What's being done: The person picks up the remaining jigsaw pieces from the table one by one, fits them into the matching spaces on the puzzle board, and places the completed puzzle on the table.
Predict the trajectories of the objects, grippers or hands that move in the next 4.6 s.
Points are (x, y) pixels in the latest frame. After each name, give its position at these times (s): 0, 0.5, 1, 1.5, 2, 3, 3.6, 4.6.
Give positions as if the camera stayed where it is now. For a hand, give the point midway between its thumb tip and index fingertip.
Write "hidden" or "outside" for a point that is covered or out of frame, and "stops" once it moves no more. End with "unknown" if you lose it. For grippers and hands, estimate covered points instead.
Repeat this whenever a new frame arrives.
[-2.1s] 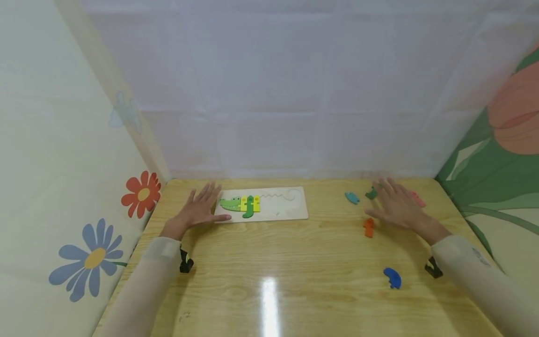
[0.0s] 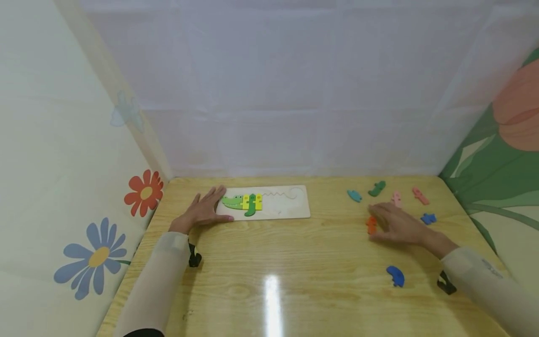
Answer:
orange puzzle piece: (371, 225) (372, 225) (371, 224) (372, 224) (371, 224) (366, 217) (359, 213) (343, 208)
right hand: (360, 221) (361, 225) (361, 226) (361, 226) (361, 225) (356, 217) (349, 214) (333, 207)

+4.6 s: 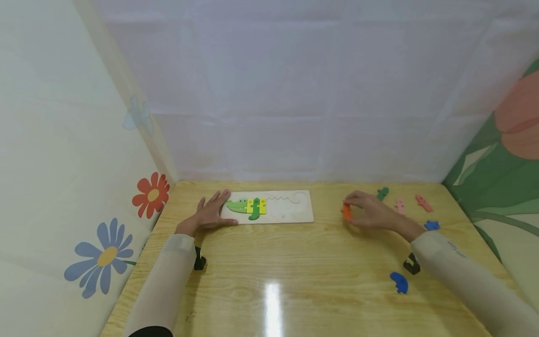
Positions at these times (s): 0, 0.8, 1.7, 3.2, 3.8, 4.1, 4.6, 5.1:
orange puzzle piece: (346, 213) (337, 208) (321, 208) (301, 203) (293, 203) (290, 203) (284, 202) (280, 203)
right hand: (336, 211) (327, 207) (311, 208) (289, 204) (282, 204) (279, 204) (273, 203) (269, 203)

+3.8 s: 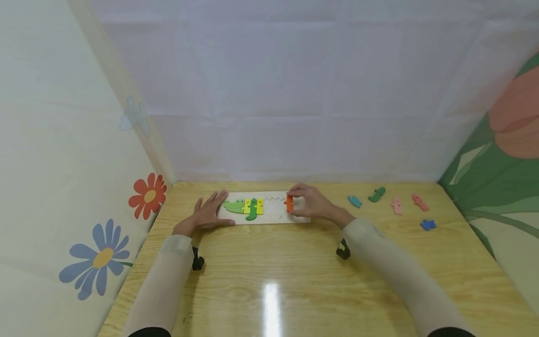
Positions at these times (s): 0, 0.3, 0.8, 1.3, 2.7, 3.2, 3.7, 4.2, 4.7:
orange puzzle piece: (290, 203) (287, 203) (281, 202) (277, 203) (267, 206) stops
right hand: (279, 204) (276, 204) (271, 204) (266, 203) (257, 206) stops

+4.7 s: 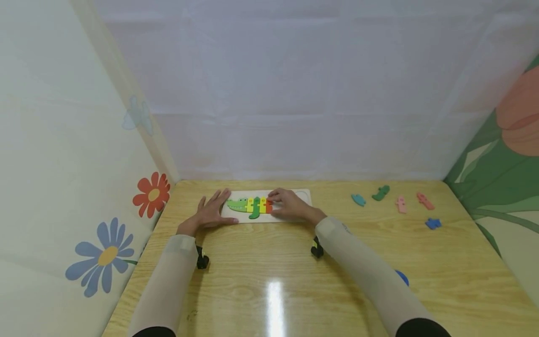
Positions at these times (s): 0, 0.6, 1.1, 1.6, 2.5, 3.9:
right hand: (259, 206) (259, 205) (259, 205) (260, 207) (267, 205) (285, 208)

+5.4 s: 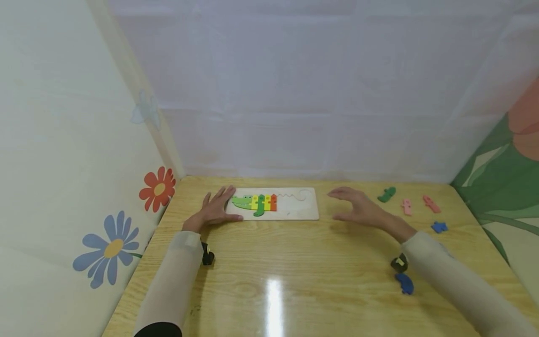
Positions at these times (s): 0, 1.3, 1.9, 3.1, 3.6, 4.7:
right hand: (321, 206) (352, 203) (365, 202) (386, 201) (393, 201) (398, 207)

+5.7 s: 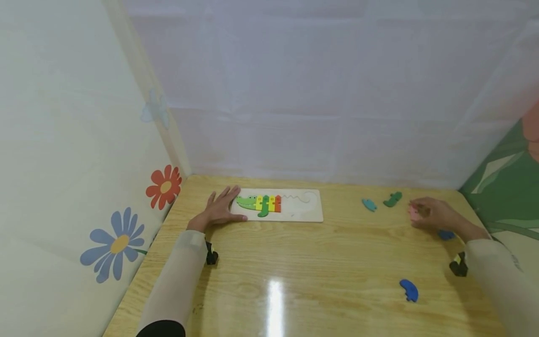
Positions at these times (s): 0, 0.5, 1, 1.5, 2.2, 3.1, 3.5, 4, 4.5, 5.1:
light pink puzzle piece: (414, 213) (413, 213) (413, 215) (414, 216) (413, 217) (401, 216) (394, 214) (385, 212) (379, 210) (370, 210)
right hand: (402, 213) (402, 214) (402, 214) (402, 215) (400, 217) (389, 216) (383, 214) (374, 212) (367, 210) (358, 209)

